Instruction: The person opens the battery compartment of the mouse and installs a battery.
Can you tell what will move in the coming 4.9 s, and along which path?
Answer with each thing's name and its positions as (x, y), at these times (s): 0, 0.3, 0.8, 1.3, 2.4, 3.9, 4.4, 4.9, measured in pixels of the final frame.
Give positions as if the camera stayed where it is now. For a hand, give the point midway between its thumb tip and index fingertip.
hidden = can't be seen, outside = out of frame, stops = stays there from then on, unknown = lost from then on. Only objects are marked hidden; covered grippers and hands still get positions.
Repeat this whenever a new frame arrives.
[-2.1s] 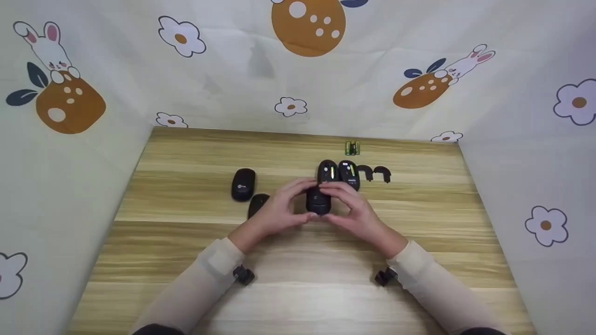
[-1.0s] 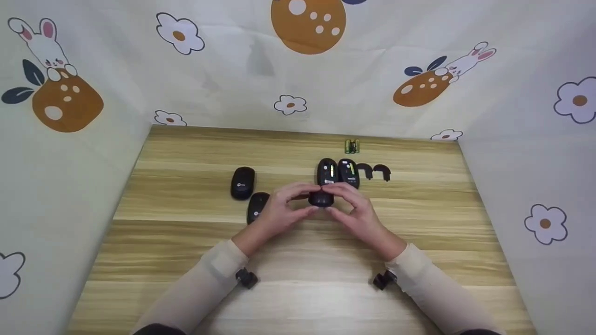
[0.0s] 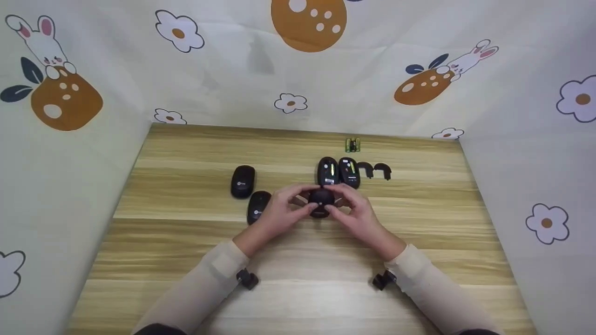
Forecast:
black wireless mouse: (320, 203) (320, 205) (320, 207) (320, 209) (320, 212) stops
black U-shaped battery cover: (321, 195) (321, 194) (321, 195) (321, 196) (322, 196) (343, 184) (362, 178) (379, 171)
right hand: (321, 201) (321, 200) (320, 200) (318, 203) (319, 201) (341, 183) (361, 178) (378, 171)

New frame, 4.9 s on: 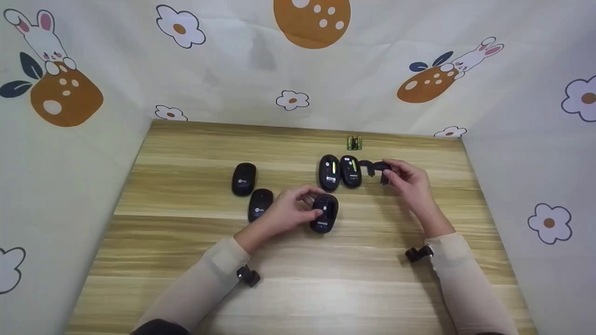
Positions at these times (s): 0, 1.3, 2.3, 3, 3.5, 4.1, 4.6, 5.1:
black U-shaped battery cover: (381, 169) (405, 169) (403, 170) (403, 169) hidden hidden hidden hidden
right hand: (380, 169) (403, 166) (402, 168) (401, 164) (373, 148) (357, 143) stops

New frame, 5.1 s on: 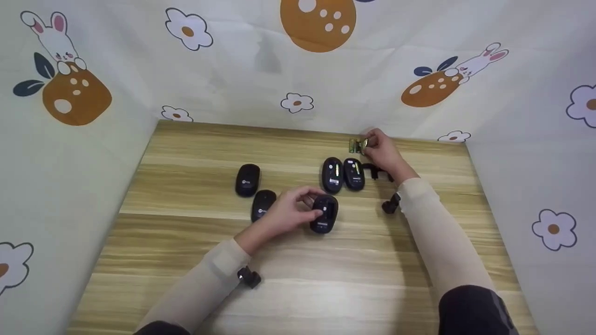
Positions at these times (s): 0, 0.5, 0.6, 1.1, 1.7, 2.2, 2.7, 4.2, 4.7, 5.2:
green and black battery: (364, 145) (369, 146) (369, 147) (362, 155) (355, 170) (343, 190) (333, 201) (331, 207) stops
right hand: (362, 147) (367, 145) (367, 145) (362, 153) (354, 168) (342, 188) (333, 200) (328, 201) stops

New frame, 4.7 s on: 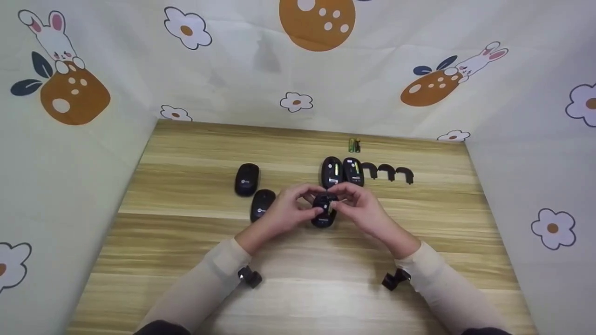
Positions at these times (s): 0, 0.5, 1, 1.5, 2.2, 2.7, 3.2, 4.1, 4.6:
black wireless mouse: (324, 210) (325, 211) (325, 209) (322, 207) (320, 200) (317, 196) (313, 187) (310, 176) (309, 174)
green and black battery: (331, 207) (332, 207) (330, 202) (327, 199) (326, 194) (322, 189) (318, 181) (314, 170) (313, 168)
left hand: (320, 205) (321, 204) (319, 201) (315, 196) (315, 202) (312, 199) (308, 191) (305, 179) (305, 177)
right hand: (326, 201) (327, 201) (323, 201) (320, 210) (319, 204) (315, 200) (314, 190) (309, 179) (308, 177)

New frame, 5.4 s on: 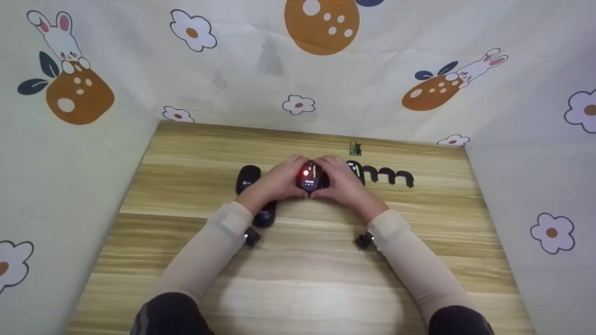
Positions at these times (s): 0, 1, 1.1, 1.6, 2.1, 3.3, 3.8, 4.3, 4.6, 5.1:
black wireless mouse: (264, 212) (264, 212) (264, 212) (264, 212) (264, 212) (264, 209) (264, 210) (268, 212) (273, 211) (282, 210)
left hand: (306, 181) (303, 181) (302, 181) (291, 180) (276, 194) (260, 212) (259, 214) (264, 216) (268, 216) (277, 214)
right hand: (307, 181) (308, 183) (308, 182) (306, 189) (291, 206) (268, 213) (262, 214) (265, 218) (269, 218) (277, 214)

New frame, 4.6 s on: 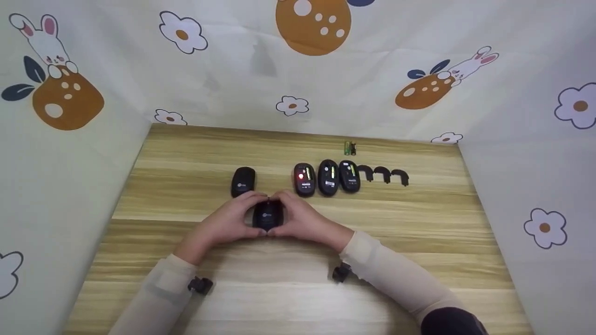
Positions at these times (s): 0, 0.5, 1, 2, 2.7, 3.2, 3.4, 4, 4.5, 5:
black wireless mouse: (268, 214) (278, 213) (288, 212) (309, 204) (313, 200) (314, 204) (314, 206) (315, 209) stops
left hand: (264, 218) (273, 216) (284, 215) (305, 207) (309, 203) (308, 201) (309, 201) (310, 202) stops
right hand: (265, 220) (273, 216) (284, 217) (309, 207) (313, 207) stops

